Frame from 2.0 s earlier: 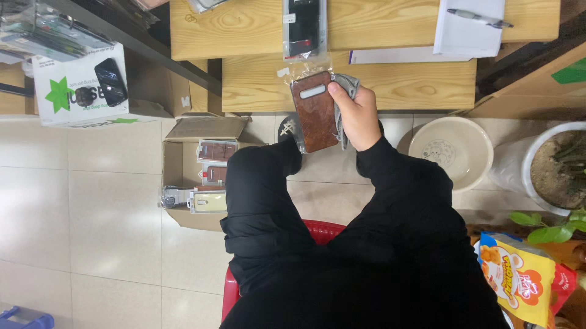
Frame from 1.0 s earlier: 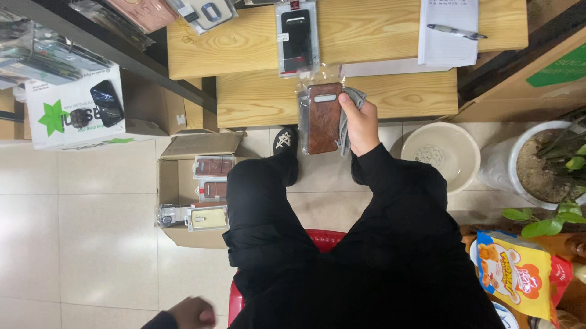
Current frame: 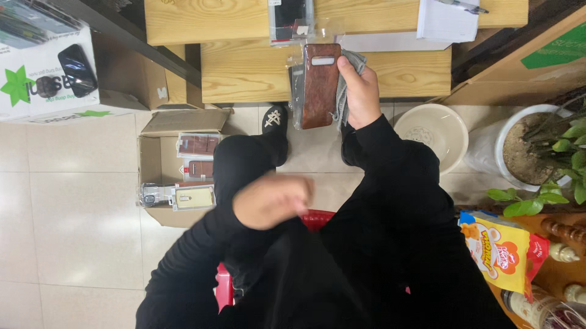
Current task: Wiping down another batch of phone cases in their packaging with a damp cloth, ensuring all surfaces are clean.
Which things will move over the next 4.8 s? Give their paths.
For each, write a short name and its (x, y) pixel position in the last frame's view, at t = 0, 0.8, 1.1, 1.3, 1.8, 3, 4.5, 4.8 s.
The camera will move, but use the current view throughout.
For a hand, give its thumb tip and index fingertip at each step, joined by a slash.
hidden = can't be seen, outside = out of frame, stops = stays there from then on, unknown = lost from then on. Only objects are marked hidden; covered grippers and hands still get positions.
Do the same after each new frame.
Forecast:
brown phone case in clear plastic sleeve: (318, 84) (314, 72) (307, 76) (305, 53) (277, 38) (311, 48) (302, 57) (302, 70)
gray cleaning cloth: (347, 82) (361, 41) (315, 43) (311, 62) (312, 100) (353, 54) (350, 39) (309, 45)
left hand: (304, 215)/(297, 217) (310, 63)/(316, 51) (299, 65)/(319, 63) (287, 49)/(302, 39) (254, 35)/(261, 18) (319, 64)/(316, 47) (302, 70)/(288, 31) (319, 84)/(320, 59)
right hand: (342, 61)/(340, 68) (360, 57)/(356, 43) (299, 84)/(294, 56) (290, 104)/(283, 77) (332, 72)/(344, 80) (374, 51)/(364, 46) (354, 45)/(351, 29) (288, 82)/(287, 52)

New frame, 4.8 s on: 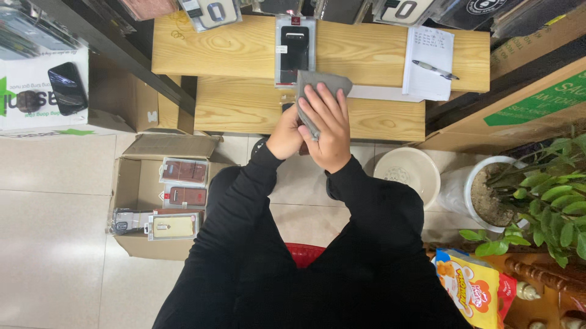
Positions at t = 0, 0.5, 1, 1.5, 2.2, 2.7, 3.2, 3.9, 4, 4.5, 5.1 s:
brown phone case in clear plastic sleeve: (307, 114) (310, 121) (309, 125) (307, 133) (312, 126) (304, 115) (290, 99) (323, 141) (323, 136) (272, 96) (313, 124)
gray cleaning cloth: (320, 96) (322, 102) (330, 102) (324, 101) (339, 123) (333, 112) (292, 132) (338, 97) (354, 94) (292, 142) (340, 98)
left hand: (321, 127)/(323, 106) (313, 129)/(325, 116) (318, 133)/(326, 110) (319, 135)/(322, 96) (310, 117)/(295, 75) (310, 110)/(308, 87) (264, 75)/(306, 72) (325, 139)/(333, 111) (317, 135)/(325, 105) (254, 89)/(270, 71) (300, 104)/(310, 93)
right hand: (298, 126)/(299, 100) (308, 127)/(305, 102) (316, 121)/(311, 99) (305, 136)/(306, 103) (353, 102)/(338, 96) (362, 102)/(342, 91) (267, 172)/(264, 142) (340, 112)/(336, 86) (358, 103)/(350, 82) (287, 152)/(286, 128) (346, 110)/(342, 89)

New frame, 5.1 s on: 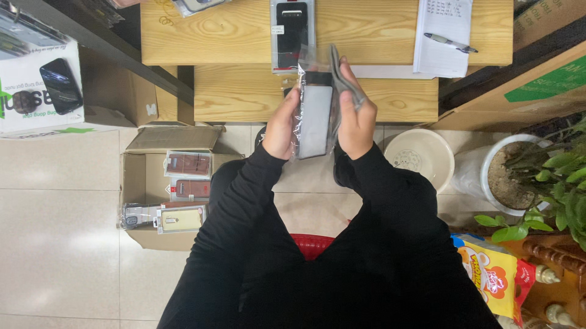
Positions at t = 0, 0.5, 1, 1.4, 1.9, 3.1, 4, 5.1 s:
brown phone case in clear plastic sleeve: (314, 113) (290, 87) (316, 130) (319, 127) (308, 123) (308, 132) (307, 137) (321, 132)
gray cleaning cloth: (342, 84) (298, 121) (337, 89) (350, 88) (320, 90) (316, 95) (334, 96) (338, 89)
left hand: (299, 93)/(310, 79) (251, 78)/(272, 50) (310, 114)/(324, 88) (320, 123)/(328, 88) (312, 118)/(319, 100) (319, 121)/(324, 97) (304, 125)/(308, 82) (318, 131)/(326, 83)
right hand: (350, 97)/(345, 73) (273, 160)/(269, 130) (314, 121)/(314, 85) (363, 93)/(353, 72) (311, 124)/(306, 95) (303, 139)/(292, 103) (338, 111)/(326, 89) (346, 89)/(339, 73)

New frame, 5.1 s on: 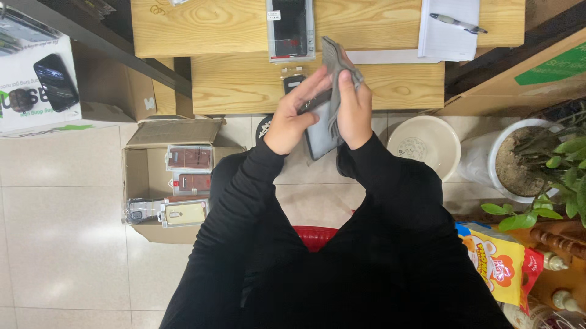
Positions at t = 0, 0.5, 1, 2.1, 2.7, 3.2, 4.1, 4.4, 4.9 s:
brown phone case in clear plastic sleeve: (320, 123) (304, 106) (270, 80) (287, 51) (313, 71) (302, 73) (318, 85) (316, 89) (319, 93)
gray cleaning cloth: (338, 78) (318, 79) (334, 95) (318, 92) (372, 69) (324, 88) (356, 87) (354, 90) (357, 87)
left hand: (318, 123)/(324, 72) (300, 90)/(299, 64) (228, 62)/(222, 34) (308, 92)/(308, 82) (317, 106)/(318, 85) (296, 102)/(308, 88) (300, 91)/(303, 80) (300, 84)/(303, 82) (298, 86)/(298, 89)
right hand: (346, 77)/(339, 61) (320, 95)/(316, 70) (344, 76)/(341, 92) (317, 99)/(319, 72) (402, 57)/(387, 35) (326, 125)/(316, 87) (371, 58)/(375, 82) (355, 66)/(350, 65) (353, 68)/(349, 68)

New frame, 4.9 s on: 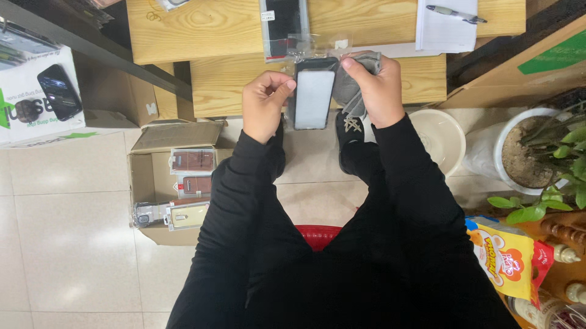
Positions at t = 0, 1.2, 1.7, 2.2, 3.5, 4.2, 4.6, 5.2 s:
brown phone case in clear plastic sleeve: (314, 92) (288, 74) (318, 120) (311, 104) (303, 103) (305, 123) (303, 127) (295, 100)
gray cleaning cloth: (353, 84) (294, 109) (322, 76) (355, 70) (316, 83) (309, 83) (318, 74) (334, 96)
left hand: (293, 86)/(293, 89) (247, 68)/(273, 43) (316, 105)/(324, 74) (305, 93)/(307, 61) (309, 110)/(317, 97) (314, 109)/(320, 91) (311, 114)/(306, 69) (295, 87)/(271, 61)
right hand: (347, 66)/(343, 65) (268, 155)/(265, 112) (318, 99)/(316, 58) (398, 58)/(364, 38) (304, 107)/(293, 83) (299, 124)/(285, 93) (320, 98)/(311, 73) (355, 69)/(345, 71)

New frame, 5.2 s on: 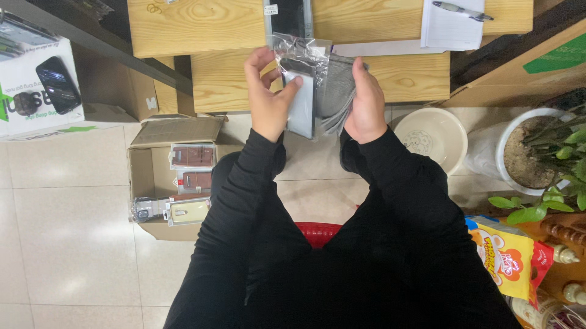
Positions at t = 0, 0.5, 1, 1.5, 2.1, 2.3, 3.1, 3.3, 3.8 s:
brown phone case in clear plastic sleeve: (299, 95) (308, 99) (303, 95) (253, 60) (284, 45) (302, 32) (311, 44) (300, 37) (287, 42)
gray cleaning cloth: (339, 91) (360, 60) (314, 82) (281, 114) (313, 111) (334, 95) (357, 69) (339, 91) (305, 114)
left hand: (299, 82)/(275, 55) (301, 78)/(321, 74) (279, 73)/(305, 65) (227, 48)/(258, 23) (271, 37)/(278, 23) (299, 48)/(289, 30) (320, 66)/(311, 78) (310, 62)/(298, 59) (283, 43)/(273, 17)
right hand: (361, 64)/(350, 66) (388, 74)/(367, 49) (285, 120)/(280, 88) (277, 149)/(265, 137) (324, 83)/(326, 98) (357, 62)/(365, 85) (377, 63)/(368, 55) (354, 77)/(342, 66) (300, 117)/(316, 130)

